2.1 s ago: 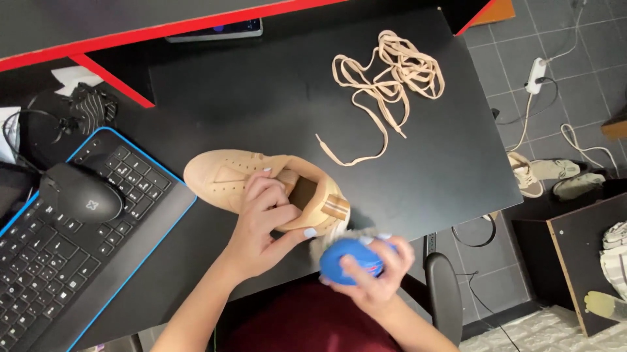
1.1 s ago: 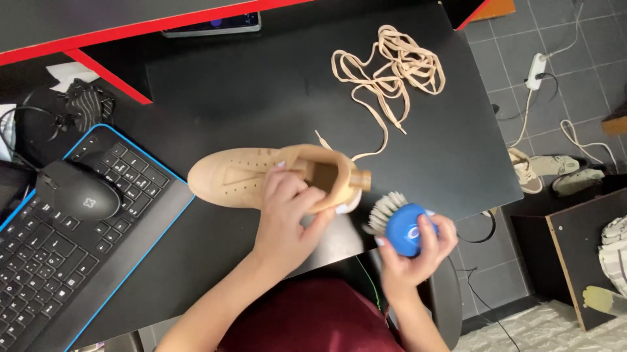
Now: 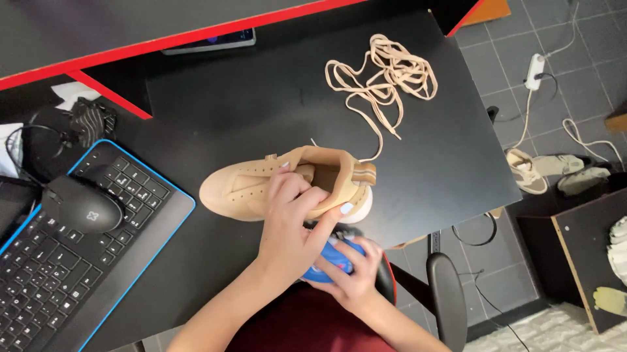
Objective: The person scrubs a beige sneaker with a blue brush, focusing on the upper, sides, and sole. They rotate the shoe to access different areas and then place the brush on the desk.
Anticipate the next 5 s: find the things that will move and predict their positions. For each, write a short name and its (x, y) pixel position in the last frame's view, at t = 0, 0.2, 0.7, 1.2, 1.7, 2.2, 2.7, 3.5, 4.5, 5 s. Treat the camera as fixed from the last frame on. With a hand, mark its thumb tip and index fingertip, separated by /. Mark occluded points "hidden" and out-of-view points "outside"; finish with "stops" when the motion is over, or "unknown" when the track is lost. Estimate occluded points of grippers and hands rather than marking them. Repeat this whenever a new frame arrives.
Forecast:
beige sneaker: (284, 186) (288, 192) (299, 200) (310, 203) (304, 204) (276, 201) (277, 227) (275, 228) (284, 243) (289, 237)
blue scrub brush: (331, 260) (364, 263) (393, 255) (354, 241) (351, 253) (368, 239) (366, 220) (302, 244) (335, 201) (374, 189)
left hand: (340, 205)/(325, 211) (359, 213)/(343, 212) (295, 200)/(321, 201) (308, 207)/(333, 173) (320, 184)/(317, 188) (284, 196)/(266, 220) (256, 211)/(293, 209) (256, 216)/(299, 213) (277, 225)/(304, 230) (275, 219)/(304, 221)
right hand: (309, 275)/(317, 257) (339, 280)/(364, 261) (368, 265)/(398, 247) (341, 261)/(363, 212) (335, 275)/(348, 227) (350, 261)/(374, 214) (350, 242)/(366, 204) (306, 268)/(310, 223) (336, 230)/(331, 186) (357, 225)/(357, 186)

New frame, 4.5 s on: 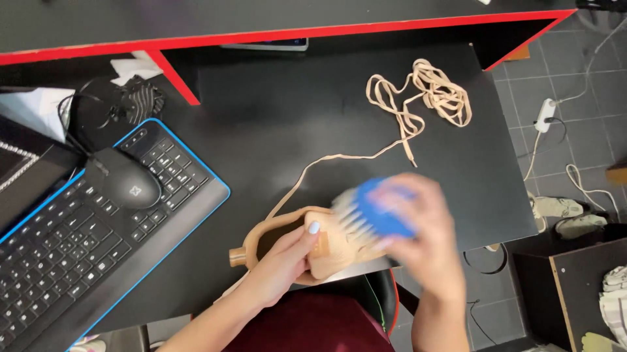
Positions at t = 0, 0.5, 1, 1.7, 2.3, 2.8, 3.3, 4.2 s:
beige sneaker: (318, 242) (322, 237) (324, 234) (321, 235) (320, 236) (336, 226) (332, 223) (324, 233)
blue scrub brush: (382, 208) (417, 202) (425, 217) (406, 227) (411, 226) (339, 266) (351, 257) (432, 216)
left hand: (315, 224)/(336, 233) (314, 218)/(336, 225) (318, 221)/(334, 230) (305, 234)/(310, 222) (255, 248)/(278, 221) (269, 258)/(275, 234) (269, 253)/(275, 234) (290, 268)/(251, 218)
right hand: (382, 235)/(378, 194) (395, 234)/(400, 197) (401, 239)/(416, 208) (390, 247)/(399, 215) (393, 237)/(410, 210) (322, 287)/(327, 258) (342, 266)/(354, 256) (408, 226)/(431, 201)

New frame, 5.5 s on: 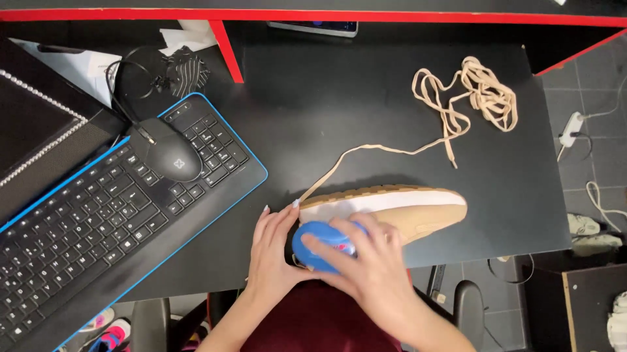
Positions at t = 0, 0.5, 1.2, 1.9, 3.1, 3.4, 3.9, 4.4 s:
beige sneaker: (377, 220) (354, 235) (380, 217) (374, 219) (353, 218) (350, 215) (365, 210) (384, 227)
blue scrub brush: (326, 245) (383, 199) (315, 216) (330, 208) (478, 211) (475, 222) (477, 230) (489, 233)
left hand: (332, 269)/(295, 208) (323, 264)/(292, 210) (322, 266)/(282, 209) (321, 262)/(288, 211) (313, 259)/(285, 209) (287, 241)/(286, 200) (292, 219)/(295, 192) (323, 235)/(317, 233)
right hand: (319, 256)/(320, 229) (357, 228)/(360, 196) (302, 238)/(294, 218) (330, 221)/(310, 207) (442, 220)/(473, 200) (454, 233)/(483, 207) (457, 241)/(483, 217) (471, 238)/(499, 218)

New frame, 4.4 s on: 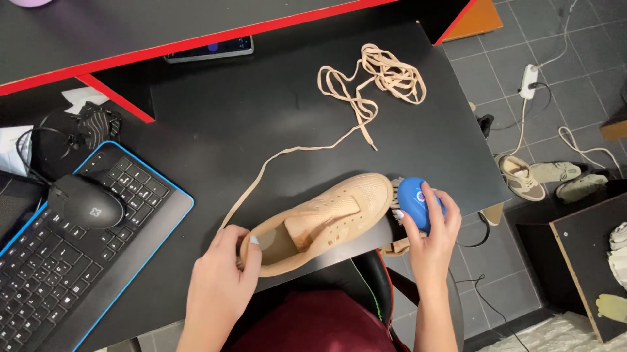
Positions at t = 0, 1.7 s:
blue scrub brush: (418, 204) (366, 101)
right hand: (405, 214)/(423, 188) (369, 66)/(365, 75)

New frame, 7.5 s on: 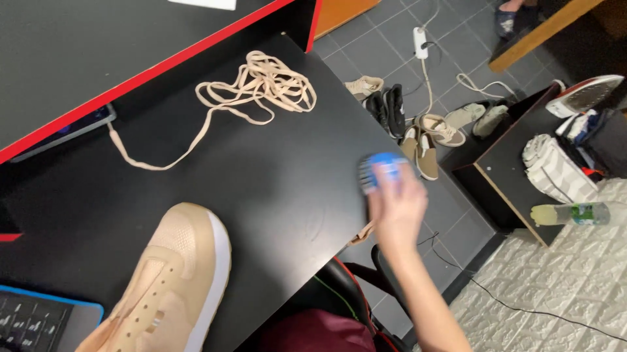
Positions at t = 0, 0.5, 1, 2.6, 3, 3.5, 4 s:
beige sneaker: hidden hidden (200, 285) (179, 269) (175, 292) stops
blue scrub brush: (384, 172) (350, 140) (333, 118) (342, 125) stops
beige shoelace: (227, 103) (227, 103) (227, 103) (225, 101) (219, 129) (288, 144) (287, 154)
right hand: (374, 187)/(378, 166) (340, 152)/(358, 119) (314, 153)/(328, 121) (268, 95)/(263, 92) (244, 134)/(240, 136) (481, 108)/(466, 112) (275, 193)/(283, 180)

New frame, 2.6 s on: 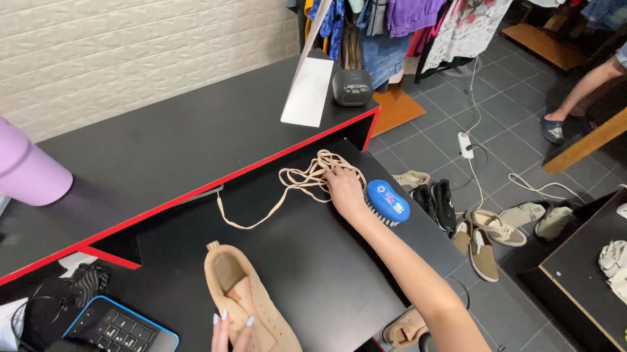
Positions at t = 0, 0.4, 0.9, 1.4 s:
beige shoelace: (299, 182) (306, 196) (349, 211) (349, 217)
left hand: (250, 334)/(251, 323) (305, 266)/(291, 234) (303, 210)/(314, 213) (360, 216)/(370, 212)
right hand: (330, 180)/(326, 178) (318, 203)/(314, 204) (495, 196)/(484, 198) (334, 250)/(340, 242)

